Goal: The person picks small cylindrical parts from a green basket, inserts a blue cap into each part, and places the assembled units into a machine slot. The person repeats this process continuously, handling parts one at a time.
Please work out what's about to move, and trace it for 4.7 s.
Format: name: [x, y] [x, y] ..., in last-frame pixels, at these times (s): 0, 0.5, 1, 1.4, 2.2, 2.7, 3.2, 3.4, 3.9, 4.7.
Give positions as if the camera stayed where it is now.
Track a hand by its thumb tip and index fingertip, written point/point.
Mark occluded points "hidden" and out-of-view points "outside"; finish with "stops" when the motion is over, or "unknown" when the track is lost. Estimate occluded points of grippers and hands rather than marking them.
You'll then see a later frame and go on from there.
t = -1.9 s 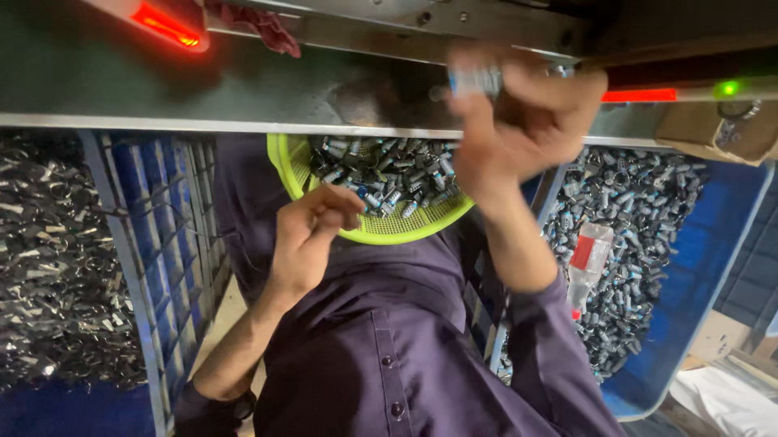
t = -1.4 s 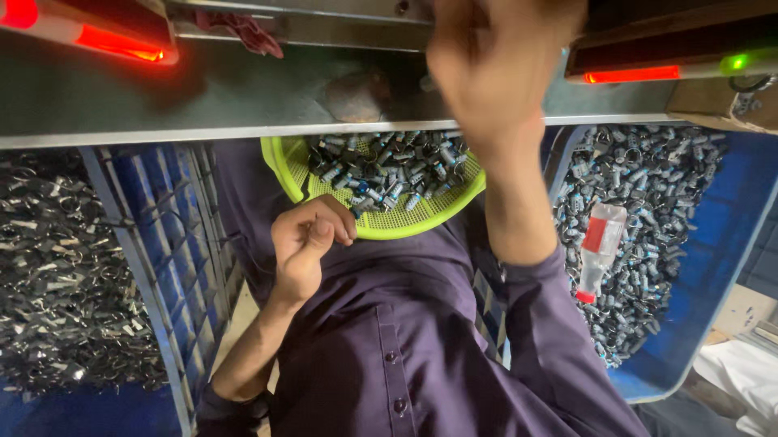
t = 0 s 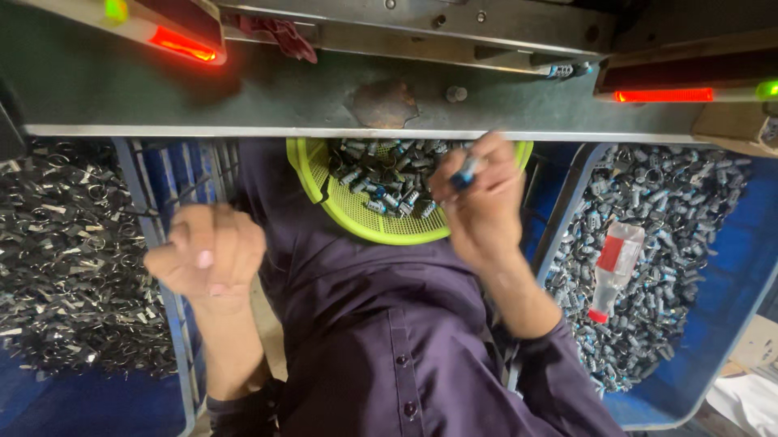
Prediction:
grey cylindrical lock with blue cap: hidden hidden [386, 198] [407, 210] [435, 170] hidden hidden hidden hidden hidden
grey cylindrical lock with blue cap: hidden hidden hidden hidden hidden [332, 213] [353, 213] [383, 202] [395, 182] hidden
left hand: [197, 239]/[216, 260] [379, 166]/[369, 158] [389, 208]/[387, 187] [402, 215]/[402, 201] [363, 210]/[358, 203] [357, 216]/[354, 217] [347, 220]/[340, 200] [351, 207]/[351, 189] [156, 275]/[231, 288] [398, 177]/[392, 162]
right hand: [471, 165]/[480, 155] outside unknown

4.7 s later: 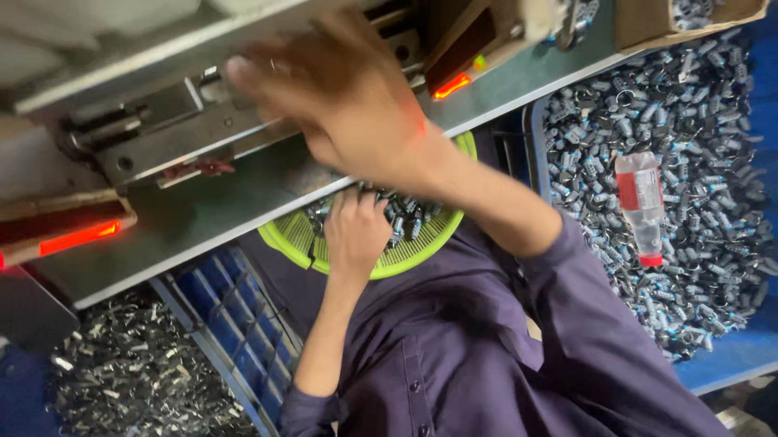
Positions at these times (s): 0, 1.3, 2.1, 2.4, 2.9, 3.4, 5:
grey cylindrical lock with blue cap: hidden [393, 233] [430, 178] [362, 146] hidden hidden hidden
grey cylindrical lock with blue cap: hidden hidden hidden hidden [330, 274] [361, 246] hidden
left hand: [384, 210]/[372, 200] [385, 239]/[375, 236] [367, 249]/[378, 255] [332, 268]/[357, 258] [302, 283]/[338, 266] [348, 255]/[339, 247] unknown
right hand: [300, 117]/[262, 91] [396, 232]/[408, 223] [436, 184]/[434, 167] [374, 148]/[369, 124] [311, 97]/[294, 93] [379, 240]/[370, 225] [392, 216]/[396, 193]

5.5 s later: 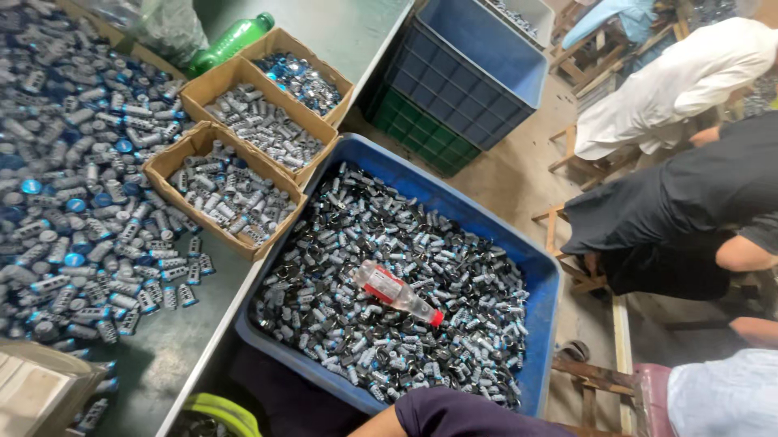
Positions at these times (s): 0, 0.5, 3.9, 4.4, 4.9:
right hand: outside/[251, 434] outside outside outside outside

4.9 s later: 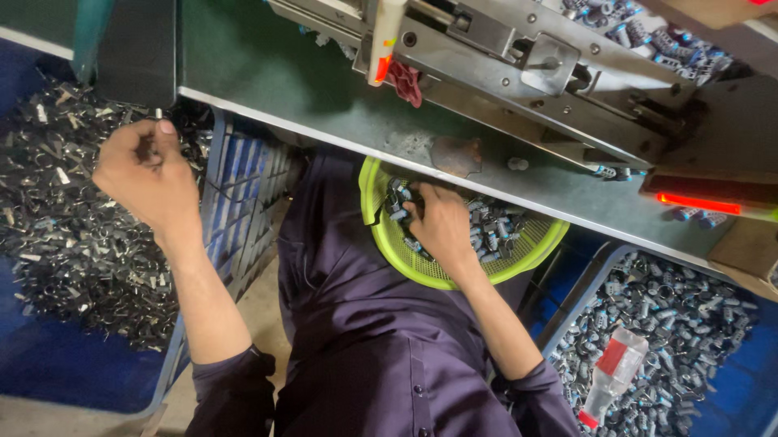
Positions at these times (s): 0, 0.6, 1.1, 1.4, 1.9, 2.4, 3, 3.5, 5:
bunch of black key ring tags: [148, 151] [151, 152] [150, 155] [149, 155] [150, 156] [152, 155] [148, 157] [147, 158] [164, 159]
right hand: [407, 205]/[416, 191] [403, 205]/[410, 187] [404, 204]/[409, 187] [404, 204]/[409, 188] [404, 204]/[409, 188] [404, 204]/[409, 189] [404, 204]/[409, 189] [404, 205]/[408, 189] [241, 122]/[160, 62]

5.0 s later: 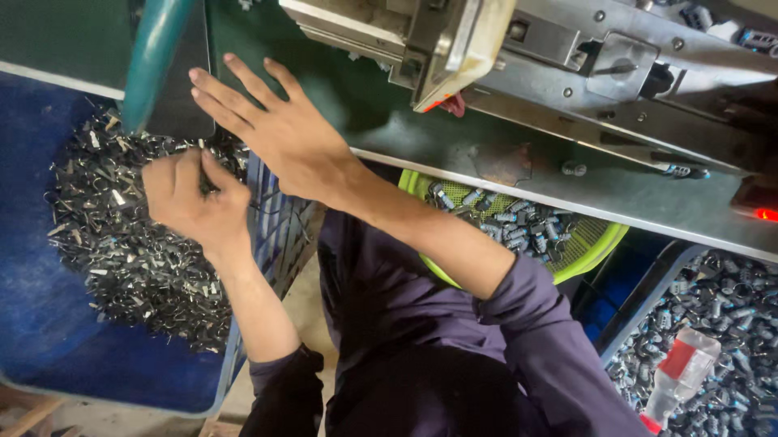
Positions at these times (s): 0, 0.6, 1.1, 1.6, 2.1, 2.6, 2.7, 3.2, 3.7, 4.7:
grey cylindrical lock with blue cap: hidden hidden hidden hidden [447, 241] [413, 229] [407, 227] [419, 246] [618, 166] hidden
bunch of black key ring tags: [208, 182] [178, 200] [163, 178] [154, 166] hidden hidden hidden hidden hidden hidden
blue crate of black key rings: [134, 243] [134, 243] [134, 243] [134, 243] [134, 243] [134, 243] [134, 243] [134, 243] [134, 243] [177, 275]
left hand: [204, 154]/[202, 155] [200, 181]/[172, 171] [175, 160]/[160, 156] [163, 154]/[161, 156] [408, 239]/[406, 218] [398, 237]/[402, 214] [383, 224]/[388, 203] [400, 248]/[397, 239] [252, 267]/[258, 245] [283, 312]/[266, 279]
right hand: [276, 137]/[197, 89] [307, 226]/[278, 194] [469, 218]/[486, 192] [451, 210]/[463, 184] [437, 242]/[439, 225] [444, 260]/[443, 240] [432, 249]/[437, 230] [428, 260]/[439, 244] [622, 143]/[674, 157] outside

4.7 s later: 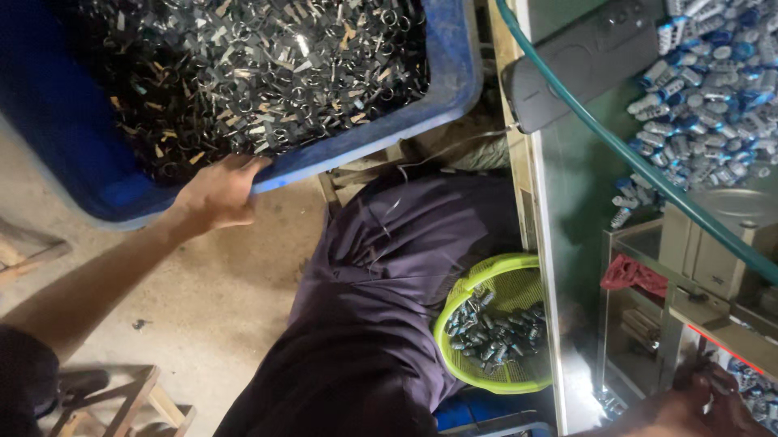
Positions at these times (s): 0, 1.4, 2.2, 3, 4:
blue crate of black key rings: [237, 79] [268, 30] stops
left hand: [249, 197]/[267, 157] [463, 128]/[470, 151] [466, 125]/[467, 145] [467, 132]/[465, 144] [469, 132]/[470, 138]
right hand: [724, 374]/[744, 382] [505, 156]/[522, 89] [498, 156]/[515, 89] [491, 159]/[515, 92] [484, 158]/[516, 92]

